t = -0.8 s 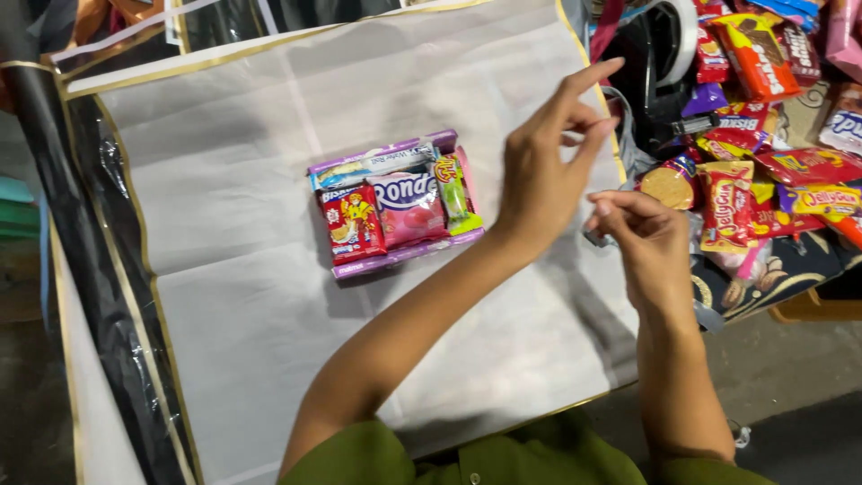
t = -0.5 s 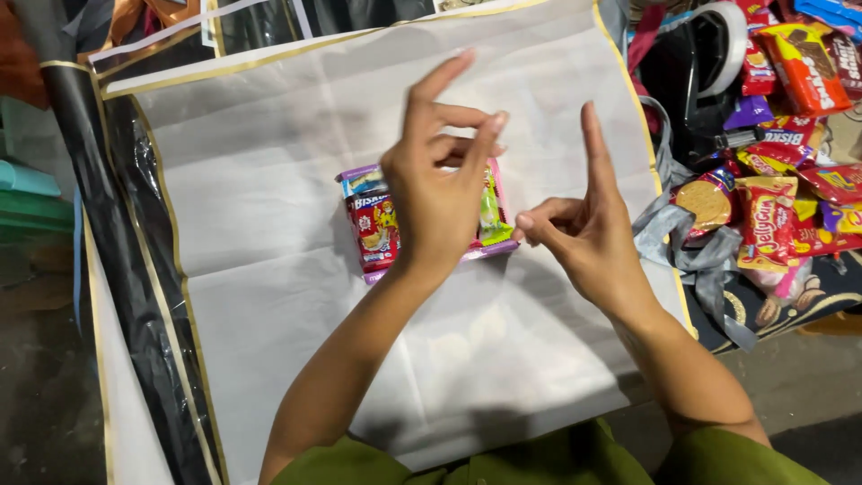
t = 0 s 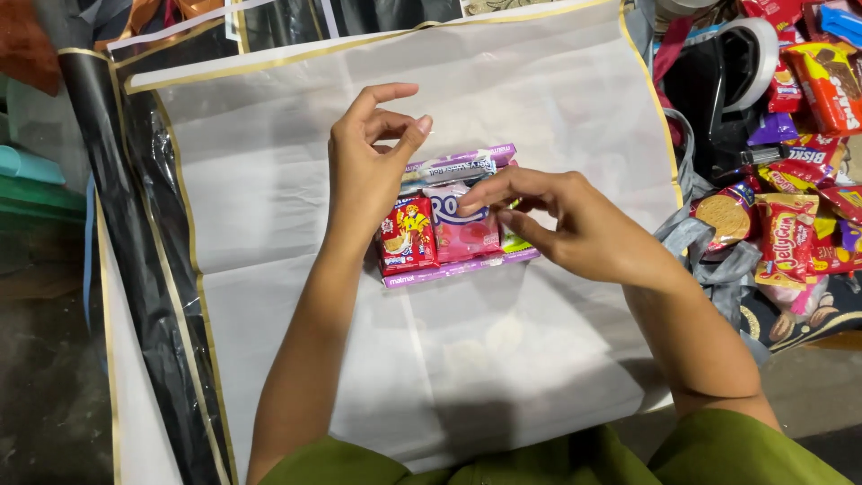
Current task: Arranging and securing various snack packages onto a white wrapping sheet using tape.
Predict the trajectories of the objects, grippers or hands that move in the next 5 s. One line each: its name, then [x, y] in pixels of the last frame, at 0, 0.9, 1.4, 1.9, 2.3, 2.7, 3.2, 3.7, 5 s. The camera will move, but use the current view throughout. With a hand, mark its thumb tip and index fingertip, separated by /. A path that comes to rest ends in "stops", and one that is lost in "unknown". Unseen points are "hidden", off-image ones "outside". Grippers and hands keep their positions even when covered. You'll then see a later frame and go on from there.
strip of clear tape: [446, 167] [445, 195] [448, 194] [466, 174] [460, 168] [460, 167] [450, 135] [453, 126] [449, 125]
left hand: [429, 118]/[419, 94] [420, 155]/[436, 122] [436, 149]/[438, 123] [427, 147]/[452, 142] [434, 143]/[435, 145] [436, 152]/[438, 154] [436, 163]/[429, 163] [433, 162]/[428, 162] [420, 184]/[420, 169]
right hand: [496, 216]/[462, 209] [477, 239]/[462, 228] [469, 245]/[451, 233] [496, 220]/[484, 197] [487, 204]/[484, 185] [491, 183]/[483, 176] [468, 104]/[467, 98] [473, 69]/[463, 92] [479, 57]/[461, 99]

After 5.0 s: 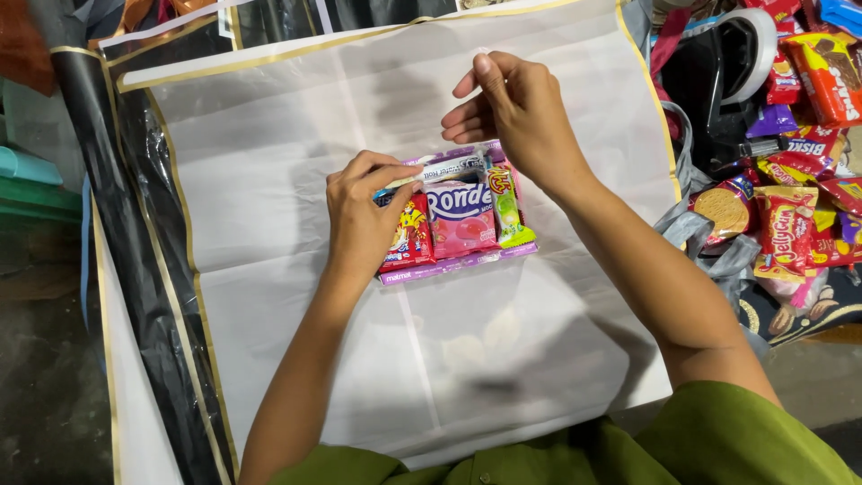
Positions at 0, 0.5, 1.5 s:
strip of clear tape: [448, 123] [439, 134] [437, 147]
right hand: [478, 54]/[460, 96] [459, 83]/[448, 125] [441, 113]/[436, 151]

